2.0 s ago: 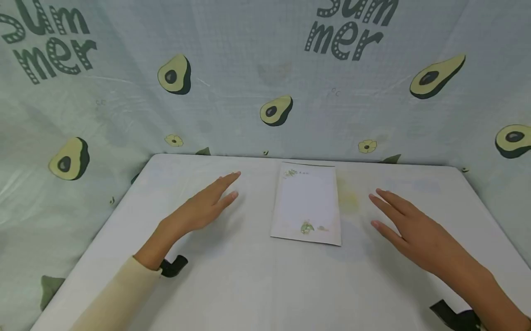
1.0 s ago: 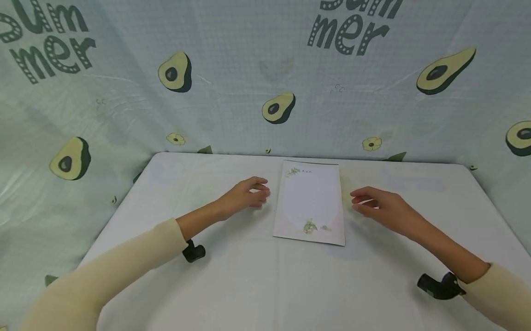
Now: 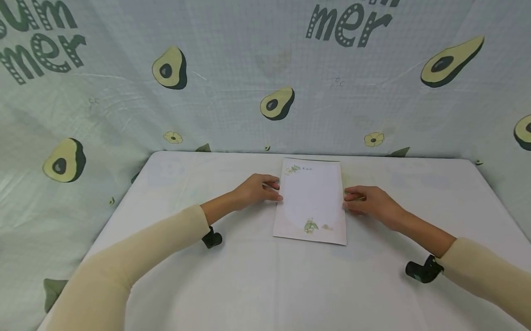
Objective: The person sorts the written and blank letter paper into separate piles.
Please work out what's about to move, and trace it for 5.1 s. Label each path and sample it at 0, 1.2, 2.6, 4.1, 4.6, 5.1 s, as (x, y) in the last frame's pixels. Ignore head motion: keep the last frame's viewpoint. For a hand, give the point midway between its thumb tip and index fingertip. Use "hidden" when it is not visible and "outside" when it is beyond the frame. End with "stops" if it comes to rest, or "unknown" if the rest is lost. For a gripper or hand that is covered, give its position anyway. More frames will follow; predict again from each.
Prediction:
pale pink letter paper with writing: (310, 200) (309, 200) (309, 199) (310, 199) (298, 193) (283, 189)
left hand: (277, 189) (278, 187) (271, 190) (276, 191) (264, 183) (251, 179)
right hand: (340, 198) (338, 199) (337, 195) (335, 192) (326, 187) (309, 183)

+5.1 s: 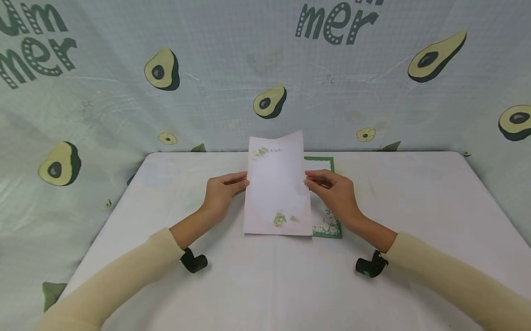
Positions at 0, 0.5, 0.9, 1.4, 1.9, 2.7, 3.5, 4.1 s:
pale pink letter paper with writing: (277, 186) (253, 181) (236, 186) (226, 191) (228, 194) (232, 191) stops
left hand: (245, 177) (220, 175) (206, 177) (198, 180) (200, 185) (200, 183) (251, 189) (268, 195)
right hand: (302, 179) (279, 171) (260, 177) (248, 182) (251, 184) (259, 181) (320, 187) (340, 198)

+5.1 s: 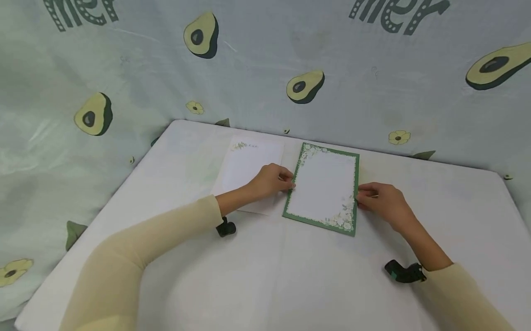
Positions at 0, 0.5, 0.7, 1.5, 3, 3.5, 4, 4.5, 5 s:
green-bordered blank letter paper: (324, 187) (326, 185) (324, 186) (328, 187) (336, 188) (345, 189) (363, 190) (383, 190) (398, 199)
left hand: (290, 183) (291, 181) (291, 179) (294, 178) (300, 173) (309, 172) (328, 169) (345, 172) (358, 182)
right hand: (353, 193) (353, 193) (352, 192) (356, 189) (364, 183) (376, 186) (394, 187) (418, 189) (430, 197)

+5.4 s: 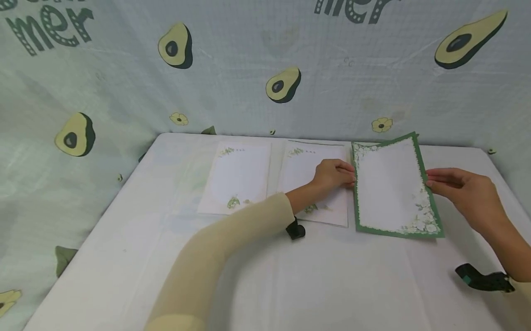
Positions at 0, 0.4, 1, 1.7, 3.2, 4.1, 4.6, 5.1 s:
left hand: (352, 175) (352, 178) (336, 168) (283, 159) (279, 171) stops
right hand: (421, 179) (421, 187) (420, 187) (374, 185) (343, 181) (342, 179) stops

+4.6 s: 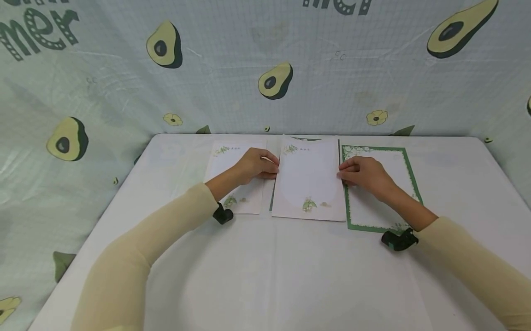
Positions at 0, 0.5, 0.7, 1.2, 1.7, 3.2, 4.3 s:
pale pink letter paper with writing: (309, 177) (309, 177) (311, 177) (310, 176) (308, 166) (300, 160) (280, 153)
left hand: (276, 167) (276, 167) (278, 166) (278, 162) (274, 153) (261, 149) (240, 141)
right hand: (336, 173) (335, 172) (336, 170) (336, 168) (335, 160) (329, 152) (310, 142)

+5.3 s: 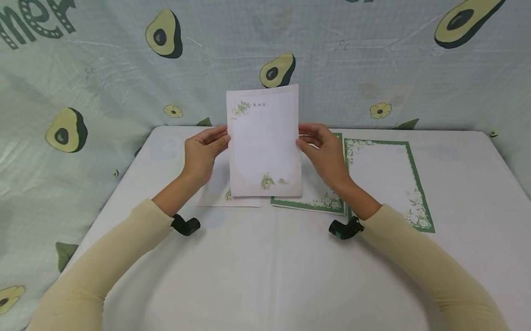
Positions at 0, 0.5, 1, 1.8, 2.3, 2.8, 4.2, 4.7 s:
pale pink letter paper with writing: (264, 142) (254, 142) (240, 148) (234, 164) (234, 166) stops
left hand: (225, 132) (216, 131) (204, 134) (207, 146) (207, 150) (218, 155) (274, 161) (274, 160)
right hand: (294, 134) (284, 132) (268, 138) (259, 152) (267, 150) (284, 158) (340, 169) (340, 169)

